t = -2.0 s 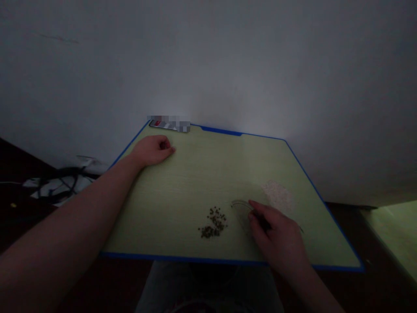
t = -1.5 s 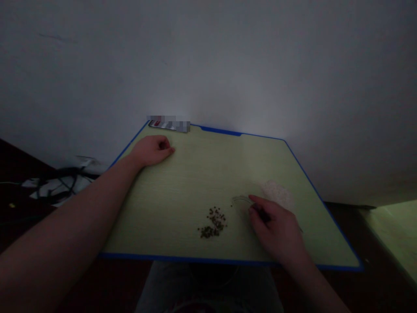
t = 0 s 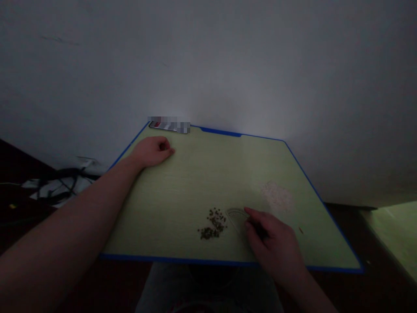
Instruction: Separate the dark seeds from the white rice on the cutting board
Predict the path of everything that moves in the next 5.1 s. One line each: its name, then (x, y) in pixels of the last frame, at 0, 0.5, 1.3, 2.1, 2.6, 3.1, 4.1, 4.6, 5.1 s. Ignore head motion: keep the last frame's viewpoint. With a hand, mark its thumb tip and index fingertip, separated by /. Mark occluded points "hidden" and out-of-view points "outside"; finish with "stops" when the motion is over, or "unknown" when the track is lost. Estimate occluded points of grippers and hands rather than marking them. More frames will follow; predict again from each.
clear plastic protractor: (238, 218) (239, 215) (261, 197) (244, 210) (243, 209) (242, 223) (241, 231) (242, 230) (238, 226)
left hand: (173, 151)/(167, 152) (173, 150)/(167, 152) (173, 150)/(167, 151) (178, 139)/(172, 128) (167, 153)/(158, 157) stops
right hand: (251, 223)/(242, 212) (252, 219)/(244, 208) (269, 203)/(265, 193) (254, 212)/(247, 201) (255, 213)/(243, 202) (255, 230)/(245, 216) (254, 234)/(243, 224) (255, 235)/(244, 224) (251, 232)/(241, 220)

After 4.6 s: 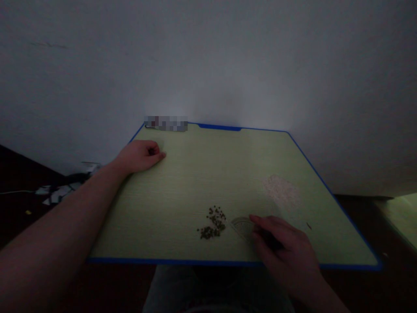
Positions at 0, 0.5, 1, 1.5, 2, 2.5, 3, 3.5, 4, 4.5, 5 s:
clear plastic protractor: (244, 227) (240, 224) (236, 223) (246, 218) (265, 201) (231, 206) (237, 226) (236, 215) (239, 219) (245, 214) (244, 202)
left hand: (164, 155)/(156, 158) (164, 155)/(155, 159) (164, 155)/(154, 158) (165, 155)/(154, 159) (165, 155)/(155, 159) (165, 155)/(155, 159) (165, 155)/(157, 158) (165, 155)/(155, 158) (166, 155)/(155, 159) (184, 157)/(174, 160) (189, 165)/(180, 167)
right hand: (257, 232)/(246, 221) (253, 229)/(243, 217) (249, 229)/(237, 216) (259, 224)/(250, 210) (272, 206)/(268, 194) (242, 210)/(231, 200) (251, 231)/(239, 220) (250, 224)/(238, 212) (250, 224)/(240, 213) (259, 219)/(251, 208) (252, 209)/(244, 198)

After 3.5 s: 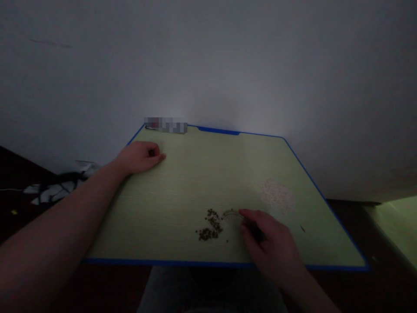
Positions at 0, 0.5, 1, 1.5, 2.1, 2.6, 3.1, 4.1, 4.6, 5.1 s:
clear plastic protractor: (235, 218) (237, 222) (242, 217) (242, 205) (238, 206) (217, 204) (232, 201) (267, 197) (256, 193) (239, 224)
left hand: (165, 156)/(154, 160) (166, 157)/(155, 160) (184, 159)/(174, 162) (189, 167)/(180, 169) (189, 168)/(180, 169) (189, 169)/(180, 170) (186, 175)/(184, 171) (194, 178)/(189, 177) stops
right hand: (247, 227)/(236, 215) (248, 227)/(238, 216) (256, 222)/(248, 211) (249, 212)/(242, 202) (250, 211)/(240, 205) (231, 204)/(221, 202) (243, 204)/(235, 199) (279, 204)/(275, 196) (263, 200)/(256, 187) (254, 231)/(238, 224)

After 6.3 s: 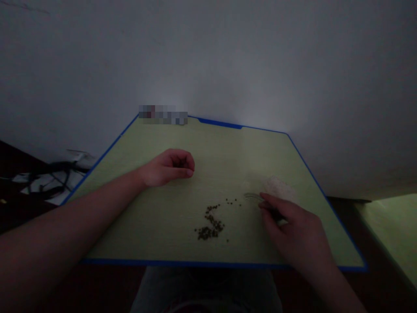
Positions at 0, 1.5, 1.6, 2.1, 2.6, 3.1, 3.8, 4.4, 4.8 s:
clear plastic protractor: (255, 200) (248, 218) (247, 216) (245, 213) (247, 208) (240, 207) (246, 209) (243, 205) (249, 196)
right hand: (266, 209)/(257, 196) (266, 222)/(251, 212) (263, 221)/(249, 209) (261, 216)/(246, 206) (260, 215)/(248, 203) (253, 212)/(242, 201) (260, 210)/(249, 199) (255, 210)/(243, 199) (259, 203)/(250, 192)

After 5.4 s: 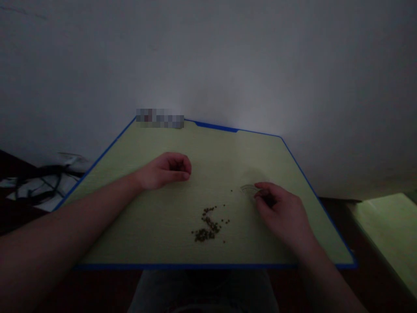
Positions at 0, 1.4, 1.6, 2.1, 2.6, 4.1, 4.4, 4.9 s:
clear plastic protractor: (251, 191) (239, 193) (242, 195) (253, 195) (258, 185) (234, 200) (232, 205) (235, 192)
right hand: (257, 196)/(251, 185) (250, 198)/(241, 190) (251, 201)/(243, 191) (261, 199)/(256, 191) (264, 191)/(260, 184) (250, 199)/(237, 195) (246, 203)/(233, 199) (249, 190)/(237, 185)

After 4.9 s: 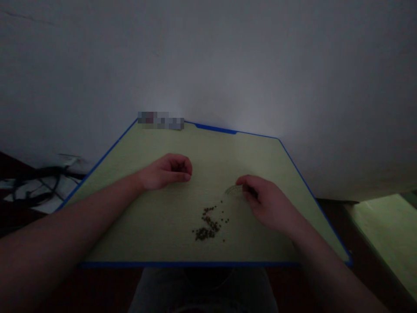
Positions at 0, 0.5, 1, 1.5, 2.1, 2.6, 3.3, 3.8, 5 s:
clear plastic protractor: (235, 192) (233, 190) (228, 197) (236, 205) (233, 209) (229, 204) (236, 199) (243, 192) (240, 191)
right hand: (248, 191)/(237, 185) (245, 188)/(233, 185) (243, 193)/(229, 190) (250, 203)/(237, 199) (246, 206)/(232, 204) (244, 203)/(232, 198) (247, 201)/(237, 194) (251, 193)/(243, 186) (248, 195)/(239, 188)

